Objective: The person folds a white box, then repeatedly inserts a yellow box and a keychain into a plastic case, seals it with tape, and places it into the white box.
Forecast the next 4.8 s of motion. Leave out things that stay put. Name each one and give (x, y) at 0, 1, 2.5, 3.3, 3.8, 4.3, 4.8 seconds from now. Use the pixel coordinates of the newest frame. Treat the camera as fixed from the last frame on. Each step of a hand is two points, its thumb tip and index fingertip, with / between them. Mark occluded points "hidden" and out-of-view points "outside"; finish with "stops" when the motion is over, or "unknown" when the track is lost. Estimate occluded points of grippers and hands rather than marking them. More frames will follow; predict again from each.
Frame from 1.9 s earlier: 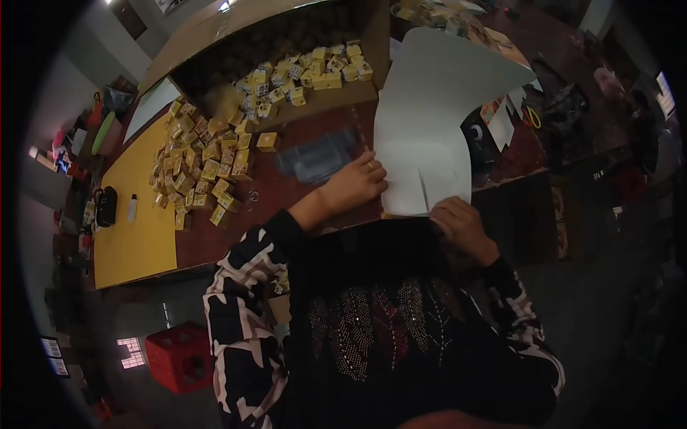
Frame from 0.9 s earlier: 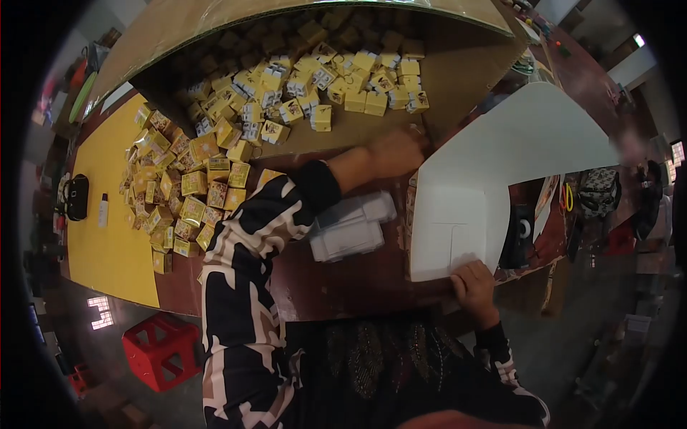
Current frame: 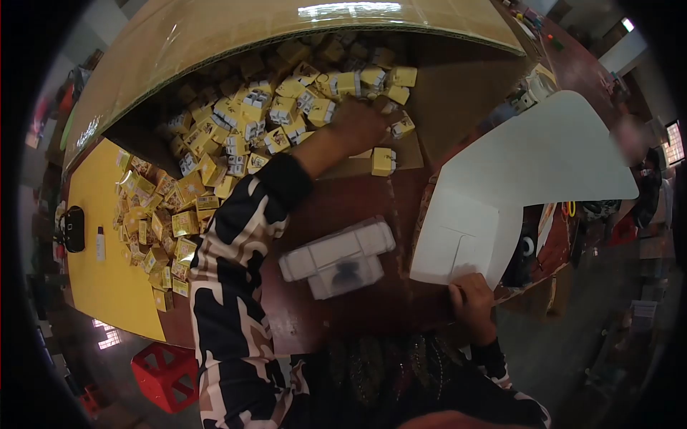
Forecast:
clear plastic case: hidden hidden hidden (341, 253) (335, 317) (311, 360) (331, 342)
left hand: (384, 135)/(395, 116) (357, 99)/(349, 97) (287, 185)/(283, 166) (328, 261)/(314, 238) (311, 318)/(309, 312) (300, 363)/(294, 358) (125, 265)/(134, 249)
right hand: (452, 286)/(457, 286) (448, 274)/(450, 273) (450, 280)/(456, 276) (383, 350)/(383, 348) (387, 332)/(385, 307) (340, 354)/(333, 340) (354, 331)/(352, 329)

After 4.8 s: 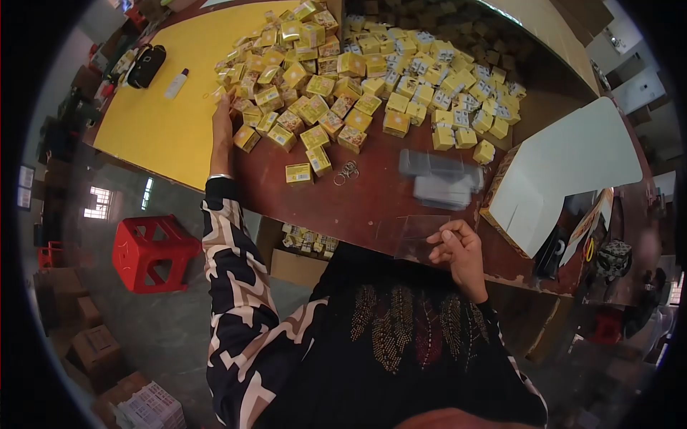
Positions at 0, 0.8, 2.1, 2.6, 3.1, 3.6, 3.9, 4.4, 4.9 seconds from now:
clear plastic case: (416, 238) (427, 239) (313, 244) (307, 230) (360, 249) (389, 261) (393, 267) (401, 270) (401, 264)
small yellow printed box: (319, 161) (319, 161) (319, 161) (390, 207) (413, 244) (410, 240) (403, 247) (411, 251) (409, 244)
left hand: (225, 93)/(237, 89) (285, 103)/(274, 98) (295, 241)/(302, 218) (301, 246)/(288, 215) (357, 265)/(348, 231) (383, 276)/(379, 238) (391, 278)/(384, 240) (397, 278)/(394, 243) (397, 269)/(392, 234)
right hand: (446, 231)/(443, 230) (451, 246)/(446, 235) (383, 200)/(382, 186) (388, 229)/(404, 202) (418, 259)/(410, 233) (420, 259)/(425, 236) (411, 261)/(412, 243) (419, 263)/(428, 251) (418, 255)/(418, 238)

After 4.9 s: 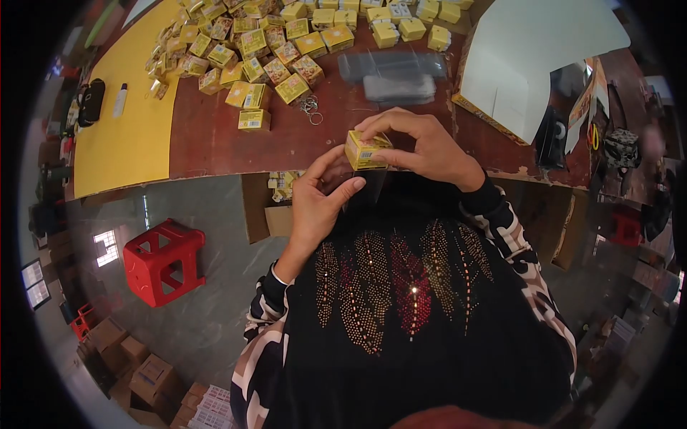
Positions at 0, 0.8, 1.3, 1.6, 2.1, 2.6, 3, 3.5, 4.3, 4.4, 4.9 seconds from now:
clear plastic case: (365, 175) (381, 169) (382, 169) (381, 170) (368, 148) (370, 157) (352, 142) (371, 146) (380, 154) (390, 164) (410, 185)
small yellow printed box: (368, 150) (381, 156) (382, 158) (382, 160) (369, 147) (363, 169) (352, 159) (375, 162) (380, 167) (387, 175) (402, 197)
yellow block keychain with ring: (439, 38) (439, 38) (439, 38) (439, 38) (439, 38) (440, 37) (441, 31) (456, 140) (447, 142) (447, 141) (418, 172)
left hand: (361, 181)/(346, 145) (375, 169)/(366, 141) (380, 171)/(358, 128) (379, 174)/(365, 132) (364, 159)/(349, 137) (361, 184)/(362, 146) (357, 175)/(347, 137) (375, 173)/(366, 134) (376, 178)/(368, 138) (382, 186)/(377, 143) (395, 208)/(403, 159)
right hand: (377, 157)/(370, 137) (382, 158)/(388, 140) (381, 153)/(385, 143) (380, 144)/(384, 142) (385, 163)/(384, 125) (445, 43)/(445, 31) (444, 31)/(442, 12) (455, 127)/(459, 129) (454, 159)/(448, 130) (457, 160)/(452, 126) (441, 184)/(413, 146)

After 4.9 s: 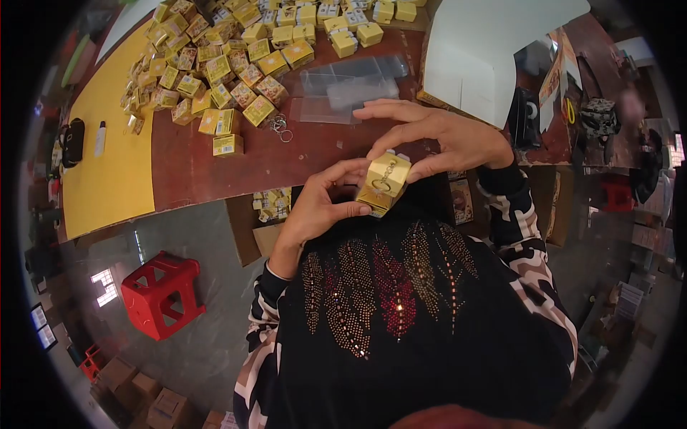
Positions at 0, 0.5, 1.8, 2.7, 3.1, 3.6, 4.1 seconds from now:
clear plastic case: (382, 188) (377, 181) (378, 206) (374, 183) (393, 187) (395, 191) (408, 184)
small yellow printed box: (375, 201) (380, 202) (381, 225) (376, 200) (394, 204) (396, 206) (410, 201)
yellow block keychain with ring: (389, 174) (377, 174) (378, 203) (383, 170) (407, 176) (410, 181) (424, 174)
left hand: (370, 213)/(372, 163) (377, 204)/(358, 150) (371, 195)/(372, 187) (358, 187)/(358, 172) (381, 192)/(382, 177) (382, 191)/(384, 178) (395, 179)/(397, 164)
right hand: (411, 182)/(376, 150) (382, 188)/(378, 152) (381, 191)/(387, 190) (561, 129)/(555, 129) (535, 135)/(530, 140) (543, 145)/(539, 144) (535, 151)/(531, 150)

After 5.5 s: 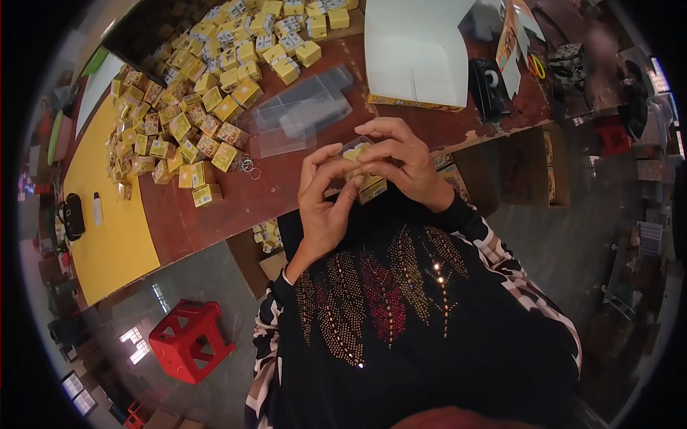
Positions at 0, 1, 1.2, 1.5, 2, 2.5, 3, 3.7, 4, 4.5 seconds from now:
clear plastic case: (363, 169) (373, 174) (369, 175) (365, 171) (354, 154) (352, 155) (362, 164) (404, 165) (433, 202) (403, 25)
small yellow printed box: (371, 188) (377, 190) (374, 191) (373, 186) (368, 166) (368, 167) (372, 174) (408, 178) (404, 109) (395, 33)
yellow block keychain with ring: (357, 159) (372, 165) (367, 165) (359, 161) (343, 146) (343, 148) (354, 155) (398, 151) (431, 204) (406, 18)
left hand: (358, 181)/(356, 165) (360, 177)/(362, 157) (354, 174)/(355, 157) (346, 167)/(344, 148) (333, 154)/(327, 132) (334, 159)/(322, 135) (336, 154)/(338, 136) (398, 202)/(418, 198) (404, 222)/(426, 218) (297, 104)/(288, 70)
right hand: (367, 166)/(364, 149) (507, 103)/(503, 104) (512, 114)/(507, 114) (507, 117)/(503, 117) (428, 153)/(430, 126) (379, 176)/(381, 132) (379, 193)/(374, 180) (413, 95)/(381, 128) (451, 183)/(384, 178) (404, 45)/(402, 28)

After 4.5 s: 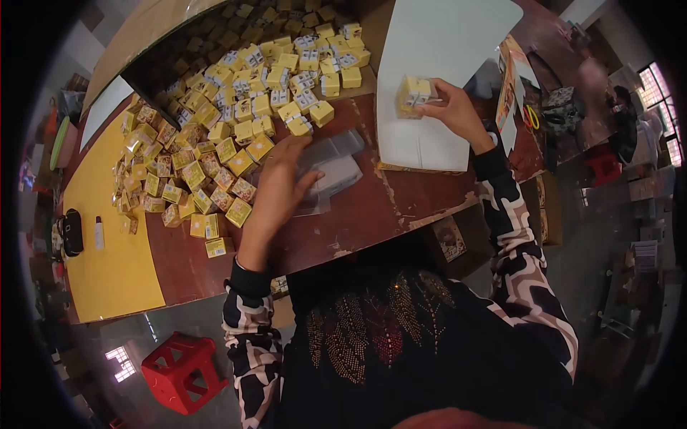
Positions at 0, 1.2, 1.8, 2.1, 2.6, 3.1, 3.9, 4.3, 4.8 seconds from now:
clear plastic case: (415, 97) (385, 95) stops
small yellow printed box: (408, 104) (383, 106) stops
yellow block keychain with ring: (419, 89) (385, 88) stops
clear plastic case: (331, 150) (333, 161) (333, 238) (322, 261) (285, 291) (278, 297) (301, 272) (303, 271) (305, 263)
small yellow printed box: (238, 212) (238, 212) (238, 212) (238, 212) (238, 213) (265, 217) (344, 216) (346, 217) (357, 229)
left hand: (316, 172)/(308, 138) (309, 173)/(300, 164) (329, 244)/(321, 223) (330, 281)/(301, 244) (281, 298)/(271, 278) (272, 300)/(264, 280) (302, 283)/(283, 262) (303, 282)/(284, 261) (307, 279)/(287, 256)
right hand: (415, 115)/(413, 96) (375, 148)/(364, 136) (347, 254)/(334, 246) (337, 276)/(312, 251) (246, 220)/(226, 211) (277, 233)/(256, 210) (352, 231)/(335, 199) (356, 238)/(321, 211) (362, 233)/(354, 218)

